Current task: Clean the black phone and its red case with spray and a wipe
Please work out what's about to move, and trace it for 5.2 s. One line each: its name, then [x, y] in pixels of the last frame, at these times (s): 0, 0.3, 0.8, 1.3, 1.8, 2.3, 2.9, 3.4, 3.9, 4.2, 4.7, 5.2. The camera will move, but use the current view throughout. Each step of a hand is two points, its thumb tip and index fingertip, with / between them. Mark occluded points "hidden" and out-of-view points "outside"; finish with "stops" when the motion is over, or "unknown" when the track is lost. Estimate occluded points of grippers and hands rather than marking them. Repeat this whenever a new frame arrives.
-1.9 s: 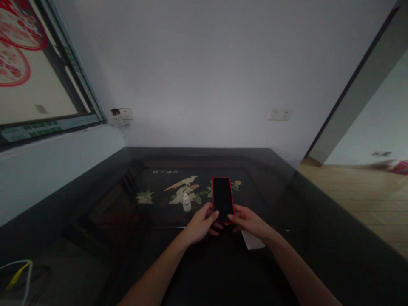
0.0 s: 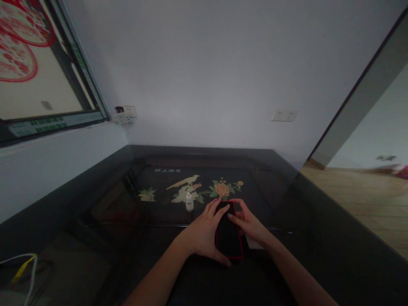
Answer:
black phone: [229, 230] [228, 238] stops
red phone case: [229, 230] [228, 238] stops
left hand: [229, 271]/[231, 208] [227, 275]/[232, 213] [228, 279]/[234, 214] [227, 279]/[232, 212] [232, 239]/[227, 210] [217, 215]/[215, 218] [215, 215]/[212, 218] [215, 215]/[212, 218] [233, 239]/[223, 210] [232, 275]/[230, 211] [229, 284]/[231, 213] [228, 279]/[229, 212]
right hand: [229, 214]/[230, 204] [226, 217]/[229, 210] [231, 214]/[229, 212] [231, 215]/[229, 212] [233, 209]/[231, 209] [240, 203]/[239, 209] [233, 209]/[236, 218] [232, 208]/[235, 218] [232, 212]/[231, 212] stops

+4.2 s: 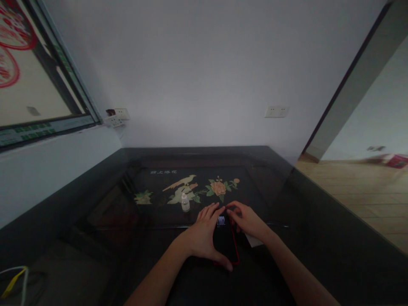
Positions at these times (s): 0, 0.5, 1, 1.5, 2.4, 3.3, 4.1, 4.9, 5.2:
black phone: [224, 237] [225, 238] [224, 238] [226, 232] [227, 233] [226, 233] [226, 228] [223, 218] [225, 221]
red phone case: [224, 237] [225, 238] [224, 238] [226, 252] [226, 253] [225, 252] [226, 228] [223, 218] [225, 221]
left hand: [228, 272]/[226, 209] [225, 282]/[226, 211] [224, 276]/[225, 210] [232, 226]/[225, 208] [230, 227]/[223, 205] [231, 230]/[223, 204] [217, 206]/[214, 197] [212, 202]/[213, 213] [213, 205]/[215, 200]

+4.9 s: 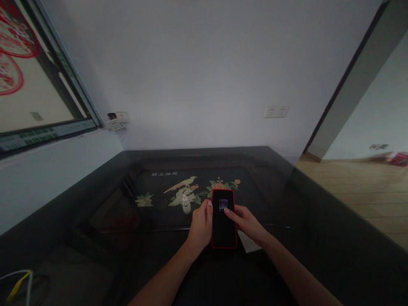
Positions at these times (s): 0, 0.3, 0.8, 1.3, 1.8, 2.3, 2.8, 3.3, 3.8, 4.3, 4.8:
black phone: [224, 219] [226, 222] [227, 226] [225, 229] [225, 235] [216, 236] [222, 239] [227, 235] [232, 231] [233, 234] [228, 229]
red phone case: [224, 219] [226, 222] [226, 226] [224, 229] [217, 236] [211, 238] [219, 226] [222, 226] [221, 234] [220, 242] [210, 241]
left hand: [212, 203]/[214, 214] [213, 206]/[215, 201] [211, 204]/[214, 198] [208, 201]/[215, 201] [210, 202]/[222, 201] [215, 203]/[222, 206] [231, 224]/[221, 208] [232, 226]/[224, 211] [232, 226]/[226, 214] [231, 222]/[224, 213] [217, 206]/[213, 205]
right hand: [225, 211]/[220, 214] [226, 212]/[221, 216] [226, 217]/[220, 219] [225, 222]/[219, 222] [225, 224]/[220, 230] [221, 224]/[215, 230] [228, 215]/[221, 221] [227, 220]/[219, 222] [227, 225]/[218, 224] [225, 222]/[218, 223] [232, 207]/[228, 212]

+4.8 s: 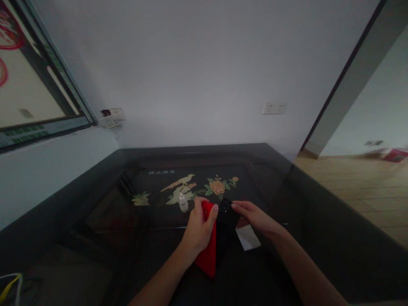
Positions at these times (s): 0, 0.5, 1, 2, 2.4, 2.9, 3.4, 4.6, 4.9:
black phone: [226, 228] [245, 218] [244, 221] [237, 225] [238, 241] [238, 241] [237, 238] stops
red phone case: [207, 241] [205, 231] [208, 236] stops
left hand: [214, 205]/[210, 203] [205, 197]/[213, 200] [219, 216]/[211, 204] [240, 256]/[226, 199] [244, 290]/[226, 200] [245, 286]/[235, 203] [247, 282]/[244, 207] [245, 271]/[244, 215] [245, 272]/[243, 216]
right hand: [229, 205]/[226, 210] [240, 190]/[239, 193] [238, 191]/[237, 194] [232, 196]/[228, 205] [226, 201]/[225, 216] [230, 203]/[224, 206] [240, 202]/[238, 213] [246, 208]/[244, 212] [246, 209]/[244, 213]

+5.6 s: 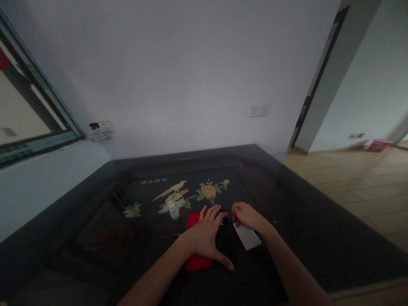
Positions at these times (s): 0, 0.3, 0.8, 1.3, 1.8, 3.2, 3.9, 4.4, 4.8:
small clear spray bottle: [174, 212] [174, 212] [173, 212] [172, 205] [200, 226] [197, 225] [197, 225] [192, 216] [178, 208]
white spray nozzle with tube: [171, 204] [171, 204] [171, 204] [170, 196] [210, 220] [209, 218] [210, 216] [220, 200] [227, 193]
left hand: [231, 274]/[230, 216] [208, 214]/[206, 210] [180, 217]/[174, 200] [180, 207]/[179, 205] [208, 233]/[203, 226] [205, 230]/[202, 228] [205, 229]/[201, 228] [199, 219]/[198, 216] [186, 206]/[182, 205]
right hand: [235, 213]/[233, 217] [233, 212]/[230, 215] [233, 210]/[228, 213] [231, 203]/[228, 205] [209, 217]/[211, 218] [208, 216]/[207, 214] [207, 223]/[207, 218] [217, 203]/[216, 202] [224, 195]/[223, 196]

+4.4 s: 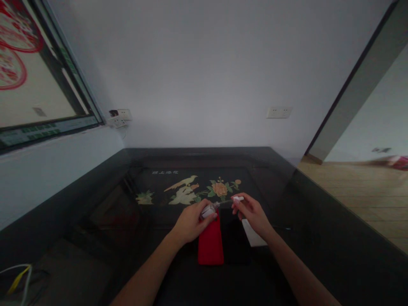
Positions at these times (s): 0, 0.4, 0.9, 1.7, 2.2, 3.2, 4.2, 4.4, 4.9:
small clear spray bottle: [208, 211] [193, 201] [190, 201] [194, 204] stops
white spray nozzle with tube: [237, 199] [245, 193] [247, 194] [254, 195] [255, 194] [238, 202] [258, 192] [257, 192] [247, 194]
white wipe: [254, 235] [254, 235] [254, 235] [263, 232] [266, 231] [230, 222] [263, 236] [265, 241] [261, 241]
left hand: [215, 215]/[212, 212] [200, 201]/[196, 199] [195, 202]/[191, 200] [252, 246]/[250, 240] [251, 230]/[253, 231] [226, 218]/[222, 213] [256, 237]/[262, 228] [258, 240]/[263, 230] [198, 195]/[191, 187]
right hand: [234, 201]/[232, 201] [242, 194]/[239, 195] [245, 194]/[242, 194] [254, 193]/[254, 195] [255, 190]/[254, 195] [241, 198]/[234, 200] [262, 186]/[258, 188] [261, 186]/[257, 188] [251, 190]/[246, 192]

